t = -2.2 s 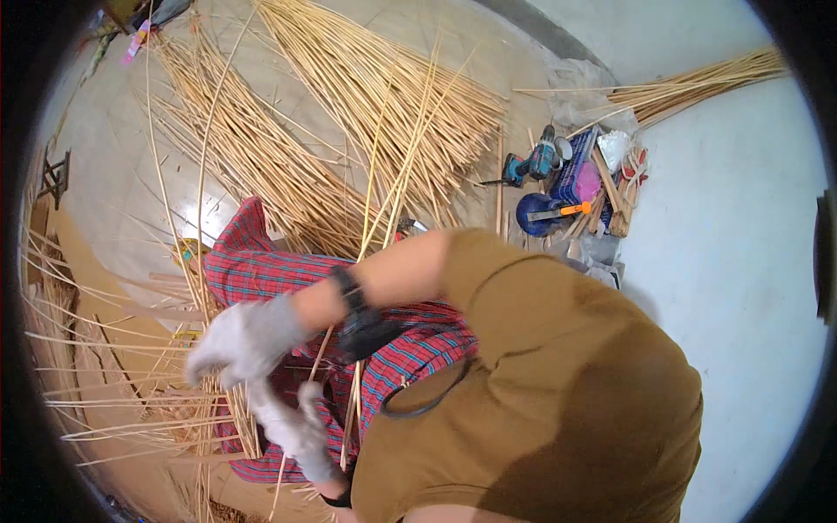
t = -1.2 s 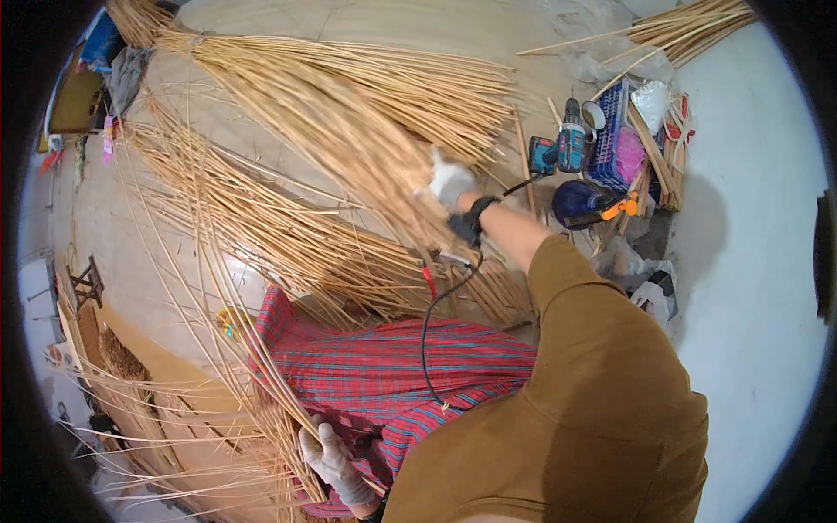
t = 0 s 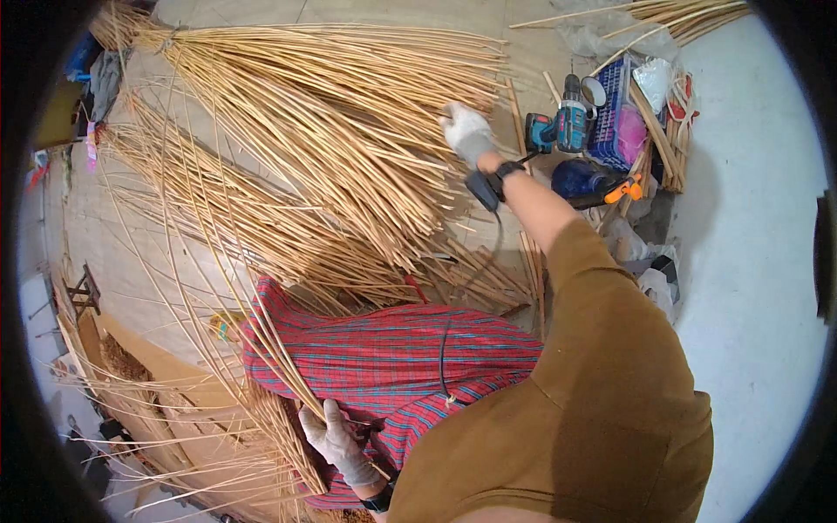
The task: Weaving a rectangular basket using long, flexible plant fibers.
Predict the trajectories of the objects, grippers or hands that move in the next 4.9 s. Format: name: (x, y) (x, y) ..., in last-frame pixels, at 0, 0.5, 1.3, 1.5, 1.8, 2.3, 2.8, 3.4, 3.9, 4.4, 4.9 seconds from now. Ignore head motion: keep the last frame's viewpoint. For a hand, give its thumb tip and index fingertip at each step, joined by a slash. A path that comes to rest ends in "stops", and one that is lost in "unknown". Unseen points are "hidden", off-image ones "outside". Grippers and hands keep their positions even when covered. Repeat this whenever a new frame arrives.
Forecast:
large tied bundle of willow rods: (333, 111) (320, 117) (321, 126) (303, 124) (299, 120) (235, 171) (296, 138) (287, 161) (279, 161) (296, 160) (293, 167)
small bunch of long willow rods: (272, 346) (268, 338) (292, 336) (296, 332) (295, 325) (285, 328) (292, 333) (290, 337) (298, 330) stops
left hand: (326, 402)/(324, 403) (324, 398)/(318, 400) (331, 395)/(322, 400) (330, 396)/(323, 402) (330, 395)/(322, 399) (329, 401)/(323, 402) (330, 397)/(324, 402) (321, 406)/(272, 413) (358, 261)/(356, 246) (360, 261)/(361, 246) (354, 258)/(362, 251)
right hand: (441, 114)/(449, 108) (361, 183)/(364, 176) (405, 136)/(410, 123) (402, 136)/(404, 133) (389, 137)/(406, 101) (281, 275)/(286, 289) (376, 198)/(378, 198) (354, 214)/(355, 212) (347, 228)/(350, 227) (364, 210)/(369, 195) (353, 223)/(370, 209)

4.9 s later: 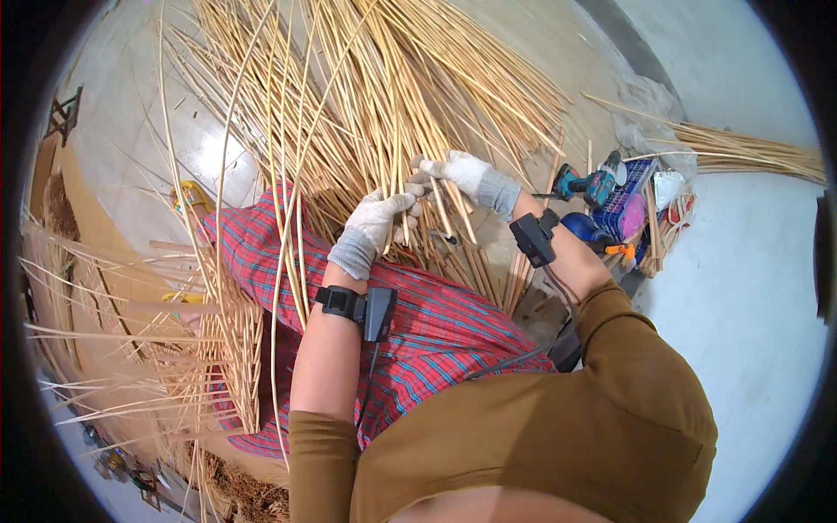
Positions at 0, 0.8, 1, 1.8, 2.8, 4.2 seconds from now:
large tied bundle of willow rods: (418, 85) (416, 87) (420, 87) (424, 71) (291, 304) (291, 304)
handful of willow rods: (396, 163) (392, 160) (399, 160) (364, 254) (318, 374) (385, 442)
left hand: (413, 194)/(417, 193) (418, 191)/(420, 191) (418, 190)/(417, 189) (363, 359)/(360, 363) (329, 435)/(314, 437) (291, 452)/(285, 452)
right hand: (421, 165)/(424, 166) (413, 163)/(426, 154) (407, 159)/(407, 173) (437, 148)/(439, 148) (314, 358)/(298, 356) (447, 508)/(374, 500)

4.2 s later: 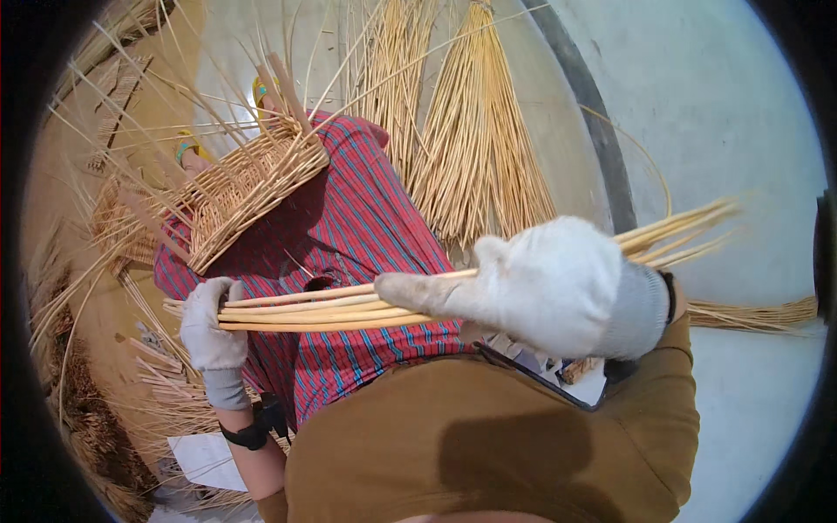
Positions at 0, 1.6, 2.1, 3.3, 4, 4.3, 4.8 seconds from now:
handful of willow rods: (379, 303) (334, 261) stops
single willow rod: hidden (364, 145) (376, 130) (354, 105) (379, 98) (385, 78) (393, 94)
left hand: (238, 291)/(229, 288) (264, 275)/(262, 269) (224, 291)/(208, 282) (245, 203)/(253, 217) (253, 170)/(254, 170) (270, 165)/(276, 175) (278, 146)/(258, 149)
right hand: (489, 302)/(413, 277) (279, 246)/(260, 227) (358, 131)/(361, 132) (271, 138)/(260, 142) (331, 127)/(334, 121) (221, 109)/(210, 89) (344, 87)/(332, 98)

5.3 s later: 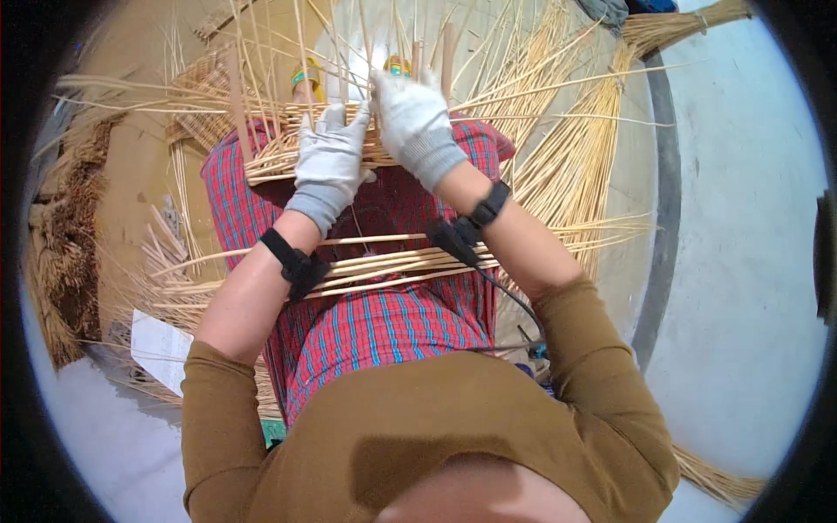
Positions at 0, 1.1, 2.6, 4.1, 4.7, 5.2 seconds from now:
partly woven rectangular basket: (351, 137) (354, 135) (337, 154) (324, 154) stops
single willow rod: hidden hidden hidden (454, 160) (478, 144) (533, 136)
left hand: (366, 173)/(367, 110) (327, 124)/(308, 96) (223, 146)/(246, 163) (267, 208)/(250, 185) (306, 190)/(300, 178) (306, 170)/(309, 172)
right hand: (378, 95)/(386, 85) (382, 81)/(393, 57) (406, 165)/(434, 139) (374, 168)/(377, 167) (368, 168)/(371, 167) (266, 95)/(232, 52)

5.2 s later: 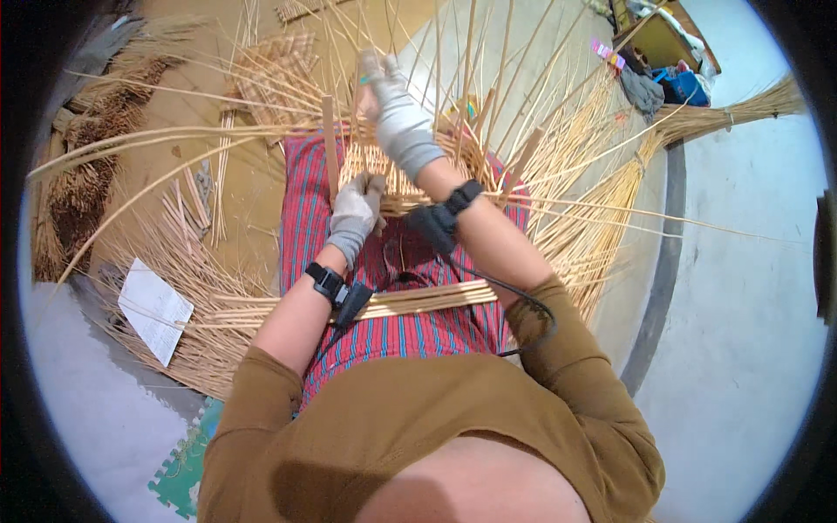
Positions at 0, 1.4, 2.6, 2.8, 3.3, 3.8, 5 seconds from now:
partly woven rectangular basket: (405, 177) (415, 177) (417, 172) (409, 176) (417, 181) (449, 182) (425, 170)
single willow rod: (575, 204) (586, 199) (598, 219) (610, 219) (612, 199) (618, 198) hidden
left hand: (381, 180)/(380, 183) (424, 180)/(422, 190) (450, 179)/(434, 179) (444, 179)/(428, 182) (480, 186)/(470, 183) (418, 191)/(424, 155) (366, 192)/(378, 152)
right hand: (379, 102)/(367, 52) (457, 167)/(457, 139) (530, 164)/(506, 188) (529, 176)/(506, 204) (571, 160)/(580, 157) (544, 165)/(555, 154) (462, 201)/(467, 159)

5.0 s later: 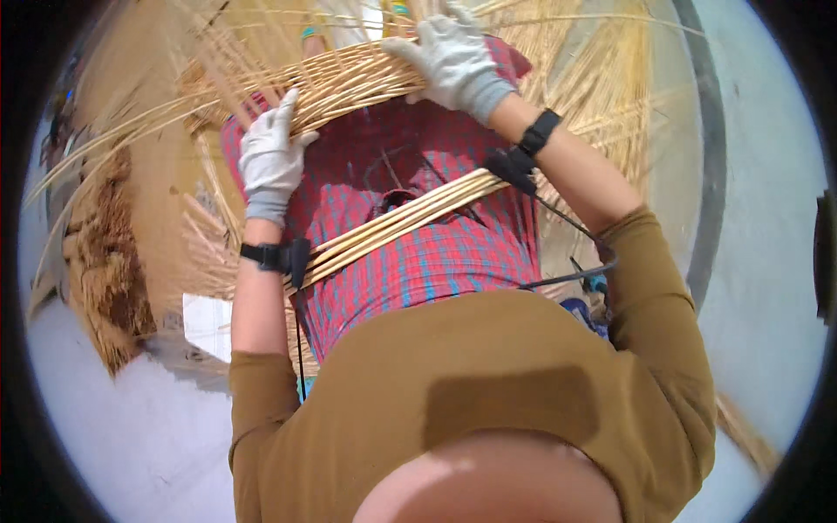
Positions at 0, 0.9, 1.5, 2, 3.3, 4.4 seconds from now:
partly woven rectangular basket: (347, 81) (308, 68) (296, 78) (324, 66) (352, 38) (371, 77)
large tied bundle of willow rods: (608, 98) (586, 174) (587, 190) (597, 167) stops
left hand: (310, 133)/(294, 92) (279, 134)/(241, 99) (272, 138)/(240, 108) (278, 118)/(247, 103) (315, 96)/(302, 59) (330, 131)/(308, 90)
right hand: (408, 90)/(389, 45) (470, 219)/(468, 200) (538, 227)/(542, 223) (531, 236)/(531, 239) (401, 107)/(403, 106) (331, 163)/(333, 111)

